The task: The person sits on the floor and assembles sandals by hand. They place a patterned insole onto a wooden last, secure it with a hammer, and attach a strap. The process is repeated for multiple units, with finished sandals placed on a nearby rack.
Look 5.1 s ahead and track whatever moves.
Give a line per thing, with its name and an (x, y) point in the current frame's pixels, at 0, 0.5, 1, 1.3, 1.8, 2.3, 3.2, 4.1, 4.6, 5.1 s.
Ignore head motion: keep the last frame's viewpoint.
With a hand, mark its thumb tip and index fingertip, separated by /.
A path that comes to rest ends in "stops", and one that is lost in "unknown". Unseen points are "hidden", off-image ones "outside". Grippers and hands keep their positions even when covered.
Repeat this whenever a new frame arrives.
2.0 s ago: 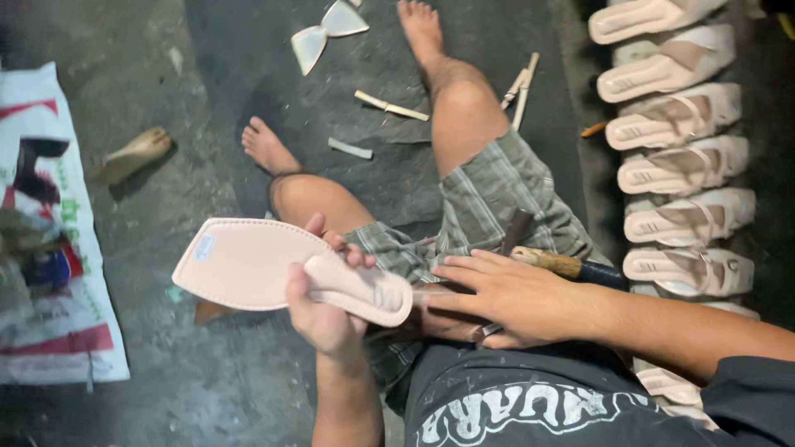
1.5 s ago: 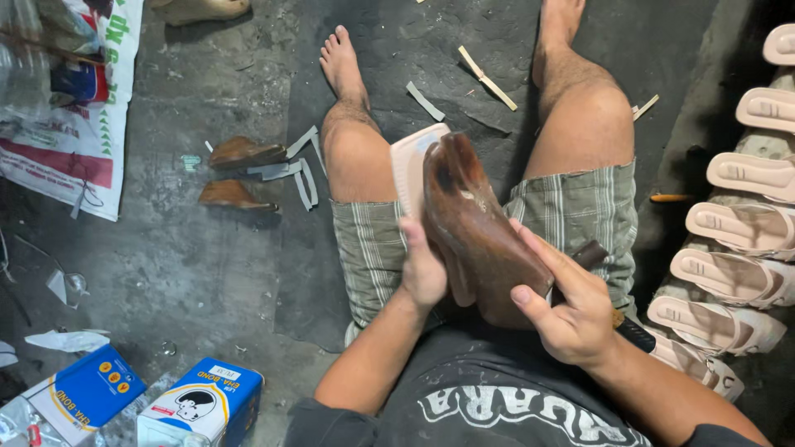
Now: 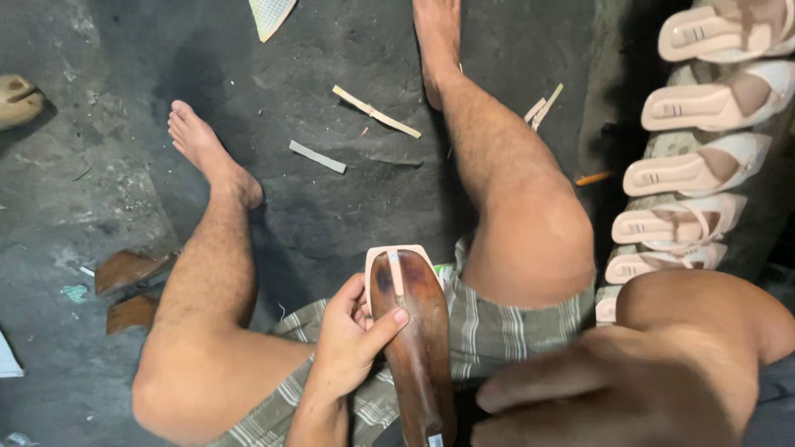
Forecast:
pink insole with tan underside: (376, 267) (344, 225) (352, 220) (378, 284) (366, 382) (383, 431) outside (392, 430) (408, 406) (456, 433)
dark brown wooden shoe last: (416, 348) (394, 299) (406, 302) (429, 349) (432, 376) (457, 397) outside (467, 438) (477, 421) outside
white mesh sandal upper: hidden hidden hidden (700, 62) (547, 252) (698, 371) outside (447, 446) (456, 420) (473, 415)
left hand: (404, 315)/(396, 281) (374, 255)/(368, 238) (384, 259)/(375, 236) (414, 332)/(404, 294) (413, 435)/(386, 362) outside/(407, 408) outside outside outside outside

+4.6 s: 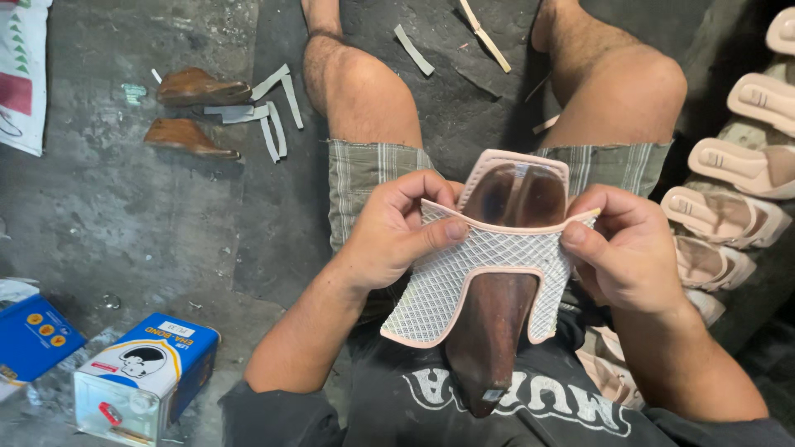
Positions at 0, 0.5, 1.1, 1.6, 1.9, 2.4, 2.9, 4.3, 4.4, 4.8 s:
pink insole with tan underside: (482, 174) (533, 183) (552, 210) (574, 235) (602, 263) (593, 267) (521, 208) (470, 209) (467, 218) (461, 233)
dark brown wooden shoe last: (497, 286) (518, 318) (530, 337) (573, 321) (601, 315) (592, 321) (524, 321) (472, 316) (469, 328) (466, 335)
white mesh sandal upper: (491, 255) (486, 273) (501, 301) (523, 327) (544, 364) (528, 352) (486, 297) (477, 292) (485, 304) (493, 314)
left hand: (457, 229)/(454, 213) (464, 229)/(477, 222) (465, 266)/(467, 260) (466, 286)/(468, 283) (490, 320)/(487, 304) (484, 303)/(491, 290) (451, 243)/(465, 240) (462, 286)/(474, 222) (478, 296)/(493, 234) (479, 310)/(496, 256)
right hand: (575, 229)/(576, 229) (609, 251)/(595, 239) (631, 263)/(600, 226) (656, 245)/(650, 220) (684, 242)/(675, 262) (641, 221)/(642, 250) (594, 262)/(563, 229) (537, 267)/(545, 261) (539, 279)/(546, 272) (540, 274)/(539, 273)

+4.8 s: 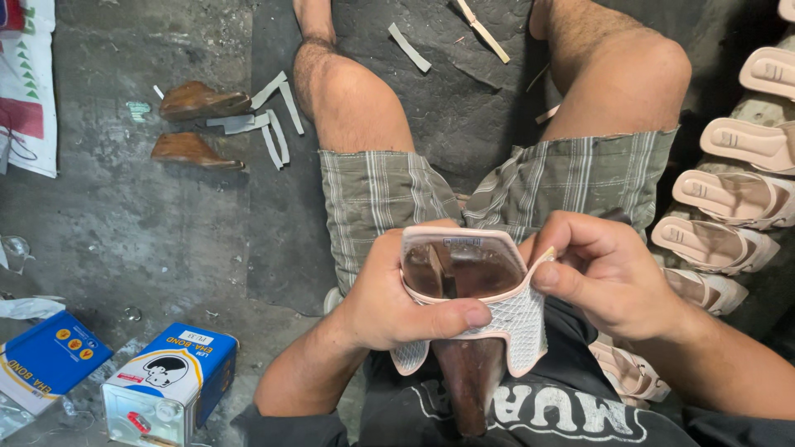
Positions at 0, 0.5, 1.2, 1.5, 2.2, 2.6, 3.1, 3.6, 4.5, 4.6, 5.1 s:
pink insole with tan underside: (457, 235) (449, 200) (356, 196) (327, 239) (439, 265) (556, 210) (537, 249) (615, 316) (502, 244) (496, 240) (492, 245)
dark brown wooden shoe last: (467, 341) (465, 317) (394, 299) (387, 334) (461, 350) (548, 333) (549, 341) (501, 419) hidden hidden hidden
white mesh sandal upper: (494, 318) (463, 285) (400, 262) (391, 298) (467, 336) (533, 274) (544, 283) (621, 371) (456, 246) (450, 240) (450, 238)
left hand: (477, 316)/(495, 258) (476, 281)/(466, 214) (357, 326)/(403, 258) (344, 336)/(390, 263) (454, 430)/(481, 285) (510, 327)/(488, 302) (483, 330)/(475, 329) (524, 424)/(560, 382) (499, 298)/(483, 219) (500, 286)/(478, 208) (501, 271)/(477, 203)
right hand: (544, 274)/(544, 272) (516, 262)/(499, 240) (468, 296)/(466, 310) (466, 320)/(472, 331) (507, 282)/(458, 247) (569, 166)/(569, 186) (611, 174)/(615, 208) (749, 273)/(681, 224) (560, 239)/(529, 199) (552, 246)/(520, 206) (524, 242)/(514, 214)

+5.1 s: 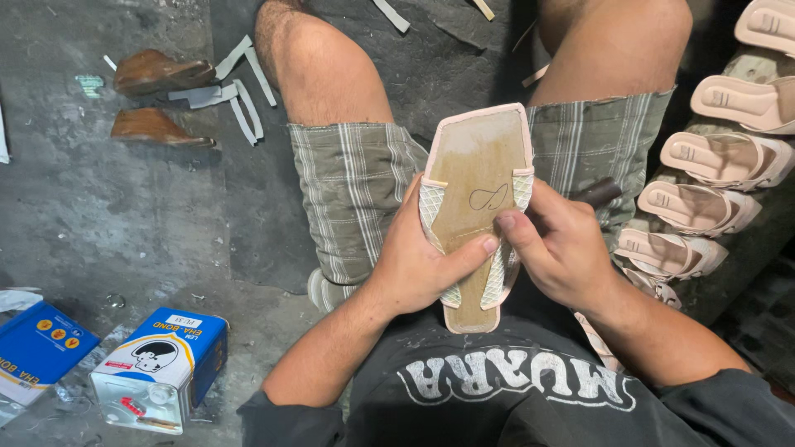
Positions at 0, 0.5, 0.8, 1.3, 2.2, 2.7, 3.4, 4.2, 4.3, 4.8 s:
pink insole with tan underside: (478, 214) (472, 213) (462, 210) (455, 203) (495, 223) (503, 215) (576, 157) (467, 119) (467, 113) (445, 122)
dark brown wooden shoe last: hidden hidden hidden hidden hidden (458, 305) (441, 220) (370, 94) stops
white mesh sandal upper: (432, 209) (425, 209) (417, 205) (411, 202) (457, 252) (465, 230) (532, 153) (466, 83) (468, 76) (440, 149)
cobbler's hammer: (596, 196) (596, 196) (596, 196) (596, 196) hidden hidden hidden (710, 189) (721, 259) (470, 153)
left hand: (488, 243)/(461, 167) (486, 245)/(461, 174) (477, 236)/(471, 187) (473, 227)/(459, 181) (452, 215)/(465, 168) (479, 211)/(465, 148) (473, 273)/(431, 172) (380, 101)/(356, 75) (381, 99)/(356, 73) (370, 94)/(357, 75)
right hand: (514, 209)/(502, 177) (520, 206)/(496, 179) (499, 235)/(487, 169) (486, 235)/(505, 166) (518, 189)/(504, 153) (532, 171)/(516, 147) (629, 125)/(601, 101) (678, 246)/(664, 211) (619, 240)/(625, 189) (514, 204)/(518, 129)

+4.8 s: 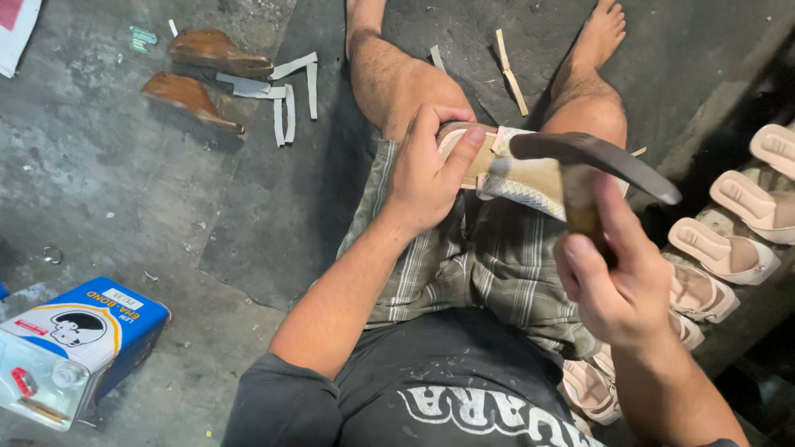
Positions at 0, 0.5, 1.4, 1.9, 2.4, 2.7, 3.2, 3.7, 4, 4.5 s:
pink insole with tan underside: (528, 171) (531, 160) (539, 160) (545, 153) (546, 157) (544, 168) (553, 174) (553, 170) (559, 172) (584, 172)
dark brown wooden shoe last: (470, 127) (458, 110) (491, 185) (496, 177) (487, 116) (485, 125) (491, 126) (488, 120) (492, 123) (500, 152)
white mesh sandal upper: (515, 191) (544, 134) (553, 135) (559, 126) (559, 132) (558, 146) (566, 148) (578, 140) (572, 144) (604, 142)
cobbler's hammer: (584, 192) (656, 297) (578, 248) (634, 331) (674, 301) (636, 246) (594, 225) (569, 199) (550, 203) (610, 287)
left hand: (478, 129)/(464, 112) (474, 120)/(460, 103) (479, 106)/(467, 99) (483, 100)/(468, 94) (480, 112)/(465, 101) (480, 129)/(467, 113) (485, 132)/(475, 115) (482, 129)/(474, 113) (481, 132)/(474, 116) (543, 196)/(582, 107)
right hand: (572, 252)/(593, 194) (578, 306)/(614, 270) (579, 292)/(597, 258) (593, 315)/(606, 288) (632, 293)/(653, 256) (646, 287)/(672, 246) (615, 262)/(612, 231) (607, 265)/(612, 212) (578, 250)/(587, 204) (609, 315)/(643, 272)

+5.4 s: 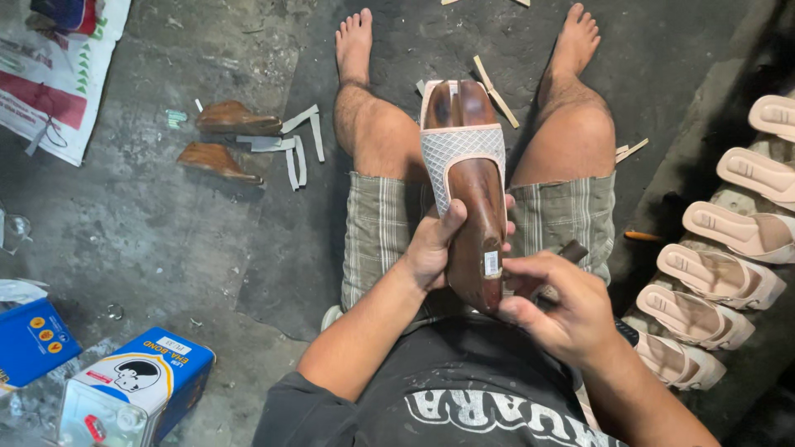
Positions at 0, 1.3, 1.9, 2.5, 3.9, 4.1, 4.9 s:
pink insole with tan underside: (429, 99) (346, 79) (314, 87) (340, 87) (501, 166) (504, 170) (514, 185)
dark brown wooden shoe last: (472, 199) (348, 166) (321, 163) (352, 176) (495, 259) (497, 264) (511, 273)
white mesh sandal upper: (462, 143) (341, 124) (321, 129) (348, 137) (499, 225) (505, 230) (494, 258)
thin pink buckle strap: hidden (619, 96) (564, 127) (615, 147) (482, 243) (481, 245) (505, 244)
left hand: (451, 202)/(504, 197) (344, 215)/(370, 171) (348, 192)/(360, 196) (368, 192)/(397, 175) (492, 231)/(485, 204) (499, 233)/(490, 208) (456, 220)/(460, 226)
right hand: (499, 303)/(511, 264) (698, 177)/(691, 172) (562, 150)/(564, 149) (620, 142)/(626, 133) (532, 255)/(546, 189) (534, 258)/(529, 187) (551, 256)/(542, 205)

